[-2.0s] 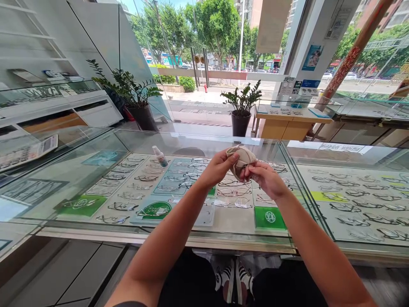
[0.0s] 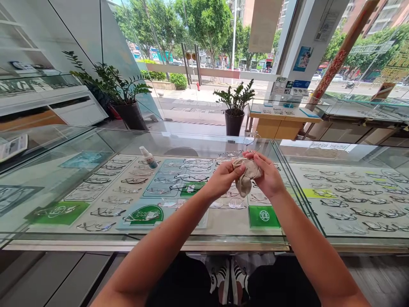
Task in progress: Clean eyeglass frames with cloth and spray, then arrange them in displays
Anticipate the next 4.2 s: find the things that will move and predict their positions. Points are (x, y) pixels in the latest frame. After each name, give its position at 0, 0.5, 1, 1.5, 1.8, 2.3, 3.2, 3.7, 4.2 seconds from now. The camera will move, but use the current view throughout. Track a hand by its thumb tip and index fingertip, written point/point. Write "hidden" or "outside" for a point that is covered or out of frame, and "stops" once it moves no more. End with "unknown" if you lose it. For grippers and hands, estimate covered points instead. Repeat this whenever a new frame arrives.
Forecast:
beige cleaning cloth: (246, 173) (248, 172) (243, 170) (240, 171) (239, 171) (239, 173) (238, 170) (247, 175) (246, 172)
left hand: (248, 167)/(248, 171) (252, 175)/(252, 170) (250, 168)/(248, 168) (245, 161)/(245, 169) (244, 160)/(247, 163) (251, 169)/(246, 172) (249, 165)/(246, 161) (248, 166)/(251, 167) (252, 174)/(253, 165)
right hand: (254, 155)/(248, 157) (255, 153)/(247, 155) (251, 156)/(245, 157) (249, 160)/(247, 161) (248, 160)/(247, 160) (247, 161)/(248, 161) (246, 160)/(247, 163) (251, 157)/(252, 159) (252, 156)/(252, 159)

